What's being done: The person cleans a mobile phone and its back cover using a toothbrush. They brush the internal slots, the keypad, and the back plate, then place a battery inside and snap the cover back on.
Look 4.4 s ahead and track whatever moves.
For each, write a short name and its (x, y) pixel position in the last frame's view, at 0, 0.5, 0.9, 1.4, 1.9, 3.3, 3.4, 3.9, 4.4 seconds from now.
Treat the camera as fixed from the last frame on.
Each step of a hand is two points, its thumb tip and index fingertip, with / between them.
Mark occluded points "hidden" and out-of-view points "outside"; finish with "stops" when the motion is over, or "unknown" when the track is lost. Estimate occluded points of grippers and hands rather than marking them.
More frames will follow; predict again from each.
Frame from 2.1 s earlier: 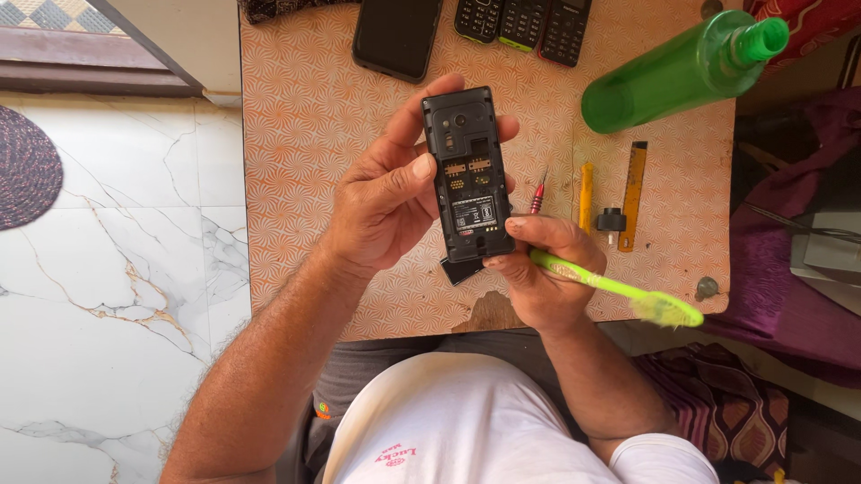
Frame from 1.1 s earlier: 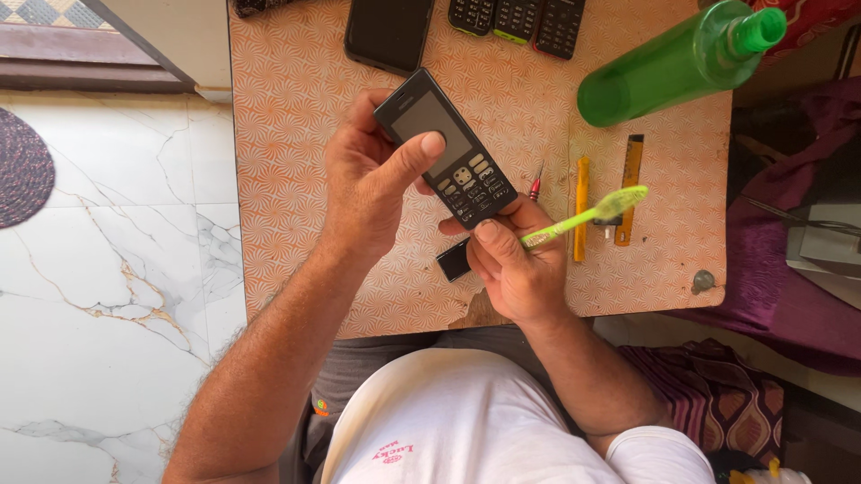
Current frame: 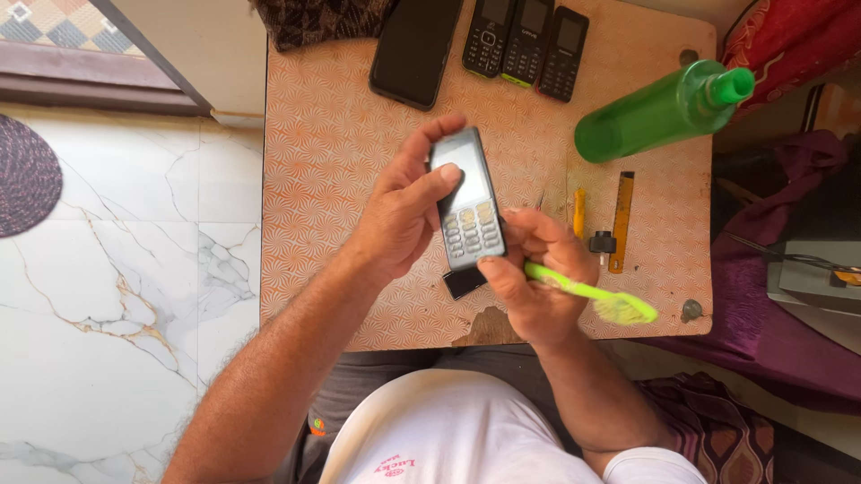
black Nokia keypad phone: (467, 198) (478, 213) (481, 201) (480, 211) (506, 185) (414, 153) (411, 152) (403, 149) (401, 156)
lime green toothbrush: (587, 290) (577, 250) (575, 239) (601, 272) (652, 230) (485, 246) (472, 255) (498, 239) (474, 247)
left hand: (450, 172)/(457, 127) (476, 233)/(477, 200) (479, 209)/(484, 171) (472, 170)/(477, 181) (456, 168)/(469, 156) (418, 170)/(450, 131) (411, 150)/(447, 129) (387, 139)/(436, 139) (368, 144)/(436, 135)
right hand: (493, 258)/(506, 219) (502, 236)/(511, 212) (497, 241)/(508, 207) (500, 252)/(511, 221) (569, 219)/(568, 197) (484, 268)/(473, 228) (483, 272)/(468, 233) (496, 257)/(490, 217) (466, 267)/(468, 220)

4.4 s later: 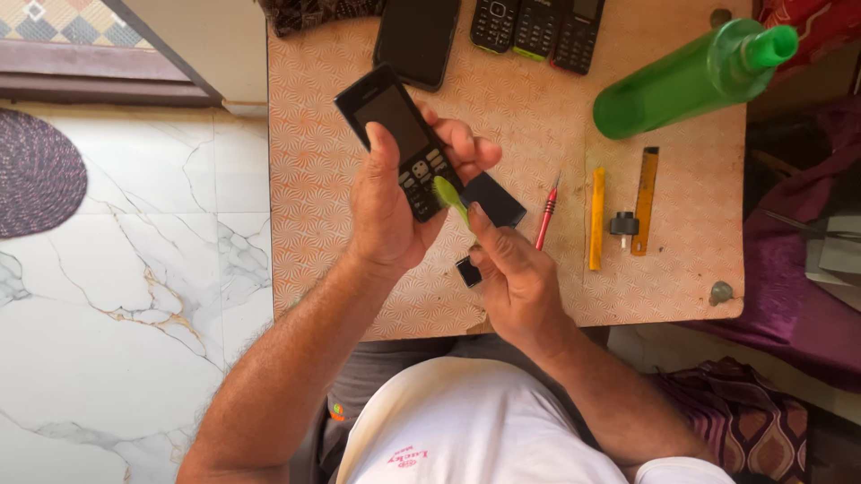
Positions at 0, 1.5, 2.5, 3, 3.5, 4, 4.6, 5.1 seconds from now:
black Nokia keypad phone: (400, 142) (419, 150) (406, 142) stops
lime green toothbrush: (480, 235) (456, 282) (477, 249) (487, 251) (492, 236) (475, 244) (472, 243) (494, 224)
left hand: (364, 131)/(437, 119) (364, 136)/(464, 135) (352, 136)/(449, 126) (360, 144)/(447, 125) (356, 145)/(445, 121) (362, 142)/(445, 124) (356, 141)/(442, 125) (347, 141)/(438, 124)
right hand: (473, 256)/(472, 208) (463, 283)/(448, 252) (481, 268)/(465, 227) (494, 261)/(484, 221) (488, 260)/(479, 217) (484, 258)/(474, 216) (479, 255)/(470, 213) (492, 243)/(491, 200)

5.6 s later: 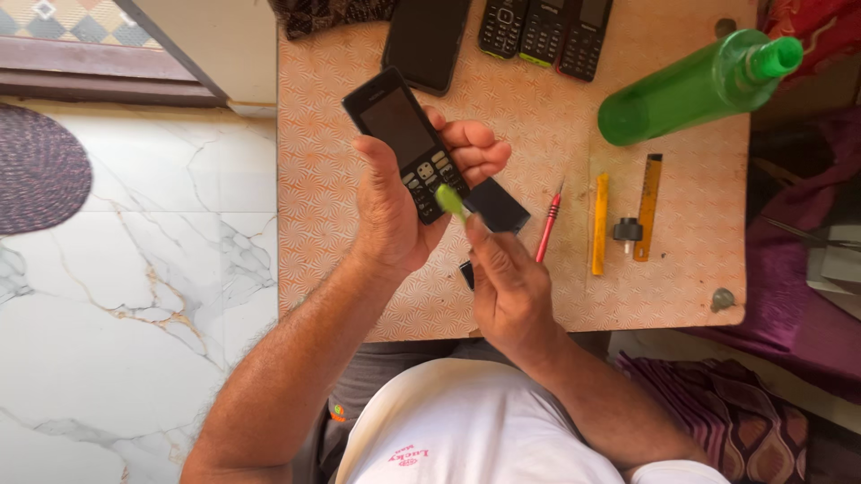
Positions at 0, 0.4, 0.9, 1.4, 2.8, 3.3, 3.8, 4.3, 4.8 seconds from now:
black Nokia keypad phone: (405, 145) (404, 147) (402, 147) (419, 152) (436, 141) (444, 138) (436, 147) (431, 149) (430, 150)
lime green toothbrush: (482, 238) (484, 237) (478, 239) (478, 199) (547, 145) (530, 141) (535, 149) (491, 197) (476, 205)
left hand: (357, 149)/(445, 125) (362, 154)/(445, 125) (355, 152)/(443, 125) (358, 140)/(459, 114) (446, 140)/(449, 121) (462, 142)/(453, 113) (443, 129)/(430, 111) (355, 106)/(445, 112) (356, 109)/(445, 121)
right hand: (472, 253)/(475, 216) (474, 253)/(474, 216) (474, 257)/(474, 213) (477, 236)/(467, 187) (548, 162)/(554, 146) (532, 152)/(535, 138) (536, 161)/(542, 142) (502, 200)/(484, 178) (499, 202)/(476, 185)

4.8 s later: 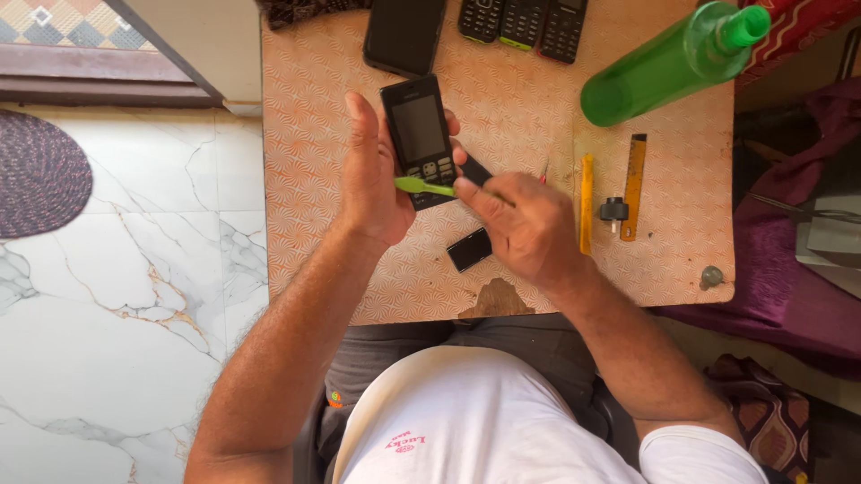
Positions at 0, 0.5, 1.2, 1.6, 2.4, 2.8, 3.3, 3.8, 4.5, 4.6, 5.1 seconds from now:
black Nokia keypad phone: (420, 141) (436, 164) (436, 164) (442, 169) (439, 168) (442, 168) (443, 169) (442, 166) (428, 149) stops
lime green toothbrush: (467, 194) (497, 146) (527, 133) (529, 131) (545, 135) (544, 131) (531, 130) (504, 194) (515, 191) (492, 216) (549, 163)
left hand: (345, 103)/(433, 113) (378, 112)/(454, 141) (388, 117)/(454, 139) (394, 116)/(461, 152) (381, 115)/(456, 133) (388, 117)/(460, 143) (395, 116)/(462, 138) (391, 109)/(466, 148) (363, 103)/(444, 124) (360, 103)/(440, 118) (393, 105)/(434, 123)
right hand: (489, 190)/(466, 173) (499, 149)/(485, 132) (517, 136)/(499, 124) (522, 140)/(504, 125) (534, 145)/(520, 128) (533, 136)/(516, 123) (531, 136)/(512, 123) (527, 181)/(509, 176) (508, 196)/(494, 190) (509, 202)/(490, 196) (551, 171)/(535, 153)

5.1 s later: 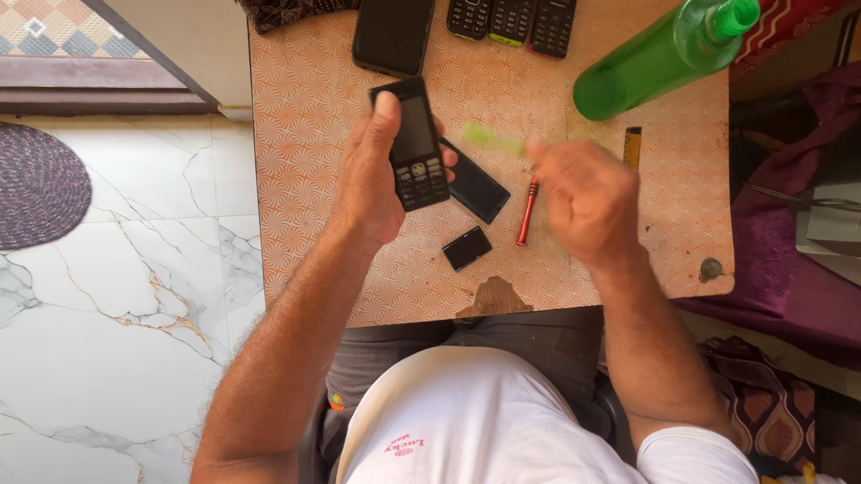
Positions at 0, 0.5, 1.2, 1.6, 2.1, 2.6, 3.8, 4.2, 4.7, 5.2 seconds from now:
black Nokia keypad phone: (410, 142) (403, 136) (396, 137) (420, 158) (422, 166) (424, 164) (425, 166) (431, 149) (443, 153) (443, 155)
lime green toothbrush: (531, 151) (511, 131) (504, 119) stops
small black phone battery: (467, 247) (467, 247) (471, 249) (499, 183) (496, 160) (481, 166) (477, 172) (449, 182) (444, 180) (441, 181)
left hand: (378, 98)/(421, 115) (440, 129)/(406, 98) (377, 103)/(412, 90) (445, 158)/(454, 110) (455, 175)/(455, 120) (464, 171)/(458, 127) (398, 112)/(456, 123) (404, 114)/(460, 144) (412, 122)/(470, 142) (412, 120)/(468, 141)
right hand: (540, 160)/(523, 142) (510, 154)/(511, 141) (482, 243)/(481, 242) (509, 196)/(507, 170) (507, 148)/(514, 136) (495, 151)/(487, 137) (497, 163)/(494, 138) (474, 187)/(487, 172) (469, 184)/(476, 167) (465, 189)/(471, 171)

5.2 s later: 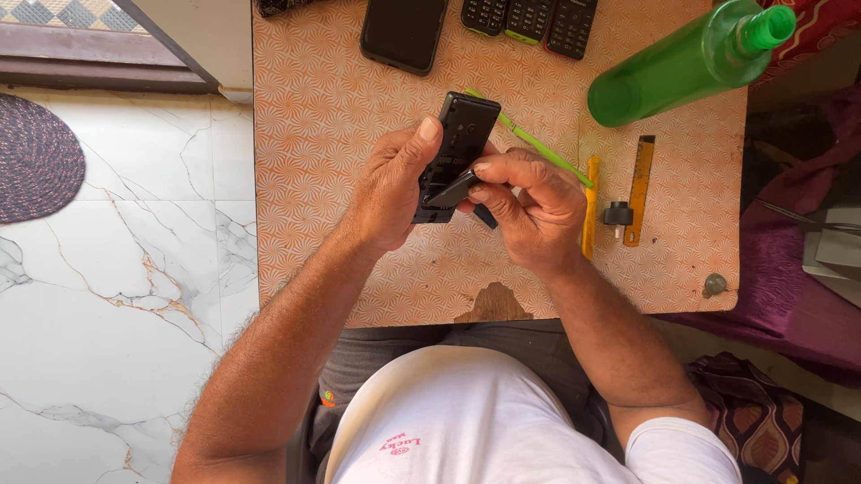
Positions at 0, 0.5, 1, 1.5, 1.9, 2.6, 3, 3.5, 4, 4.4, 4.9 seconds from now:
black Nokia keypad phone: (455, 157) (436, 146) (436, 149) (437, 150) (439, 152) (439, 154) (441, 157) stops
small black phone battery: (453, 187) (488, 175) (487, 176) (486, 179) (478, 180) (502, 174) stops
left hand: (426, 120)/(480, 144) (474, 177)/(464, 134) (476, 173)/(463, 140) (480, 178)/(462, 140) (468, 159)/(465, 142) (357, 112)/(463, 119) (360, 113)/(467, 120) (362, 117)/(469, 118) (362, 120)/(469, 116) (363, 121)/(468, 116) (368, 123)/(469, 120)
right hand: (474, 194)/(482, 176) (509, 157)/(494, 132) (503, 161)/(485, 139) (503, 162)/(484, 142) (502, 163)/(484, 144) (523, 159)/(514, 135) (523, 163)/(513, 138) stops

